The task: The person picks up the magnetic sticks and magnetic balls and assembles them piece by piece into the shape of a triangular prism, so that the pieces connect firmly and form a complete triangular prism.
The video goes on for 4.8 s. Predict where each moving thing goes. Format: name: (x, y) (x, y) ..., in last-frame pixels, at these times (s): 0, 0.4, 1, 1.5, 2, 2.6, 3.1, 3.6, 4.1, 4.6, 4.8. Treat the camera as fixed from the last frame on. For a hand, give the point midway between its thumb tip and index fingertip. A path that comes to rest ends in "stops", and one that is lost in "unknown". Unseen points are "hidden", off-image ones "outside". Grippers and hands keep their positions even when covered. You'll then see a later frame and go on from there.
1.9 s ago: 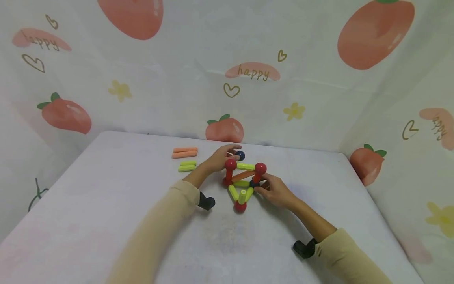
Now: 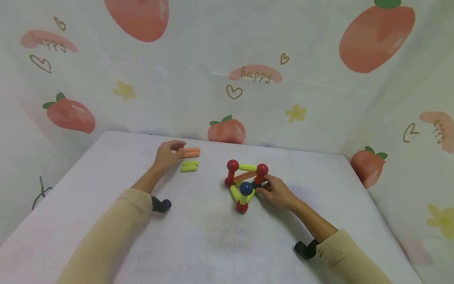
long orange magnetic stick: (189, 155) (187, 155) (195, 151) (225, 182) (232, 189) (237, 186) stops
short yellow-green magnetic stick: (189, 169) (189, 169) (189, 169) (189, 169) (189, 169) (189, 169) (188, 169) (188, 169) (208, 174) (232, 180) (234, 180)
left hand: (181, 147) (175, 154) (186, 146) (215, 170) (225, 173) (233, 169) (197, 161) (183, 170) (201, 168) (222, 172) (226, 172)

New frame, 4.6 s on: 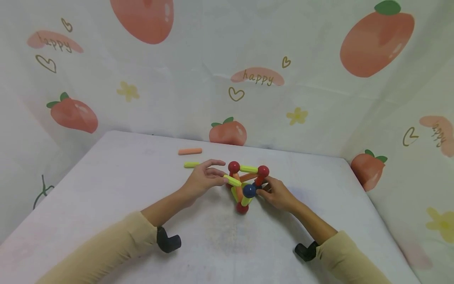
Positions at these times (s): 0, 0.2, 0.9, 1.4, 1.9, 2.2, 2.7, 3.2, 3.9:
blue magnetic ball: (249, 191) (249, 191) (249, 191) (249, 191) (237, 189) (233, 176) (231, 170) stops
long orange magnetic stick: (238, 189) (238, 189) (238, 189) (238, 189) (239, 180) (240, 175) stops
short yellow-green magnetic stick: (233, 181) (236, 181) (241, 180) (240, 179) (238, 174) (239, 166) (241, 161) stops
left hand: (224, 172) (227, 172) (231, 171) (229, 181) (234, 188) (230, 182) (220, 171) (179, 147) (178, 149)

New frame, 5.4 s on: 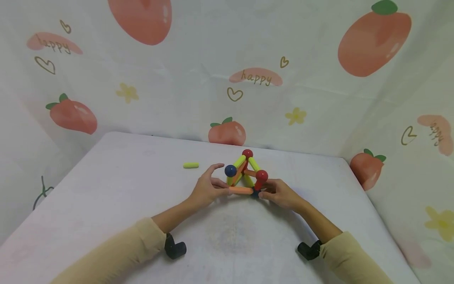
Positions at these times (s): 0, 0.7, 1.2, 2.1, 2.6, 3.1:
long orange magnetic stick: (240, 190) (243, 184) stops
short yellow-green magnetic stick: (191, 165) (191, 165) (191, 165) (192, 166) (195, 161) (241, 169)
left hand: (226, 178) (236, 173) (234, 173) (197, 162) (193, 157) (240, 166)

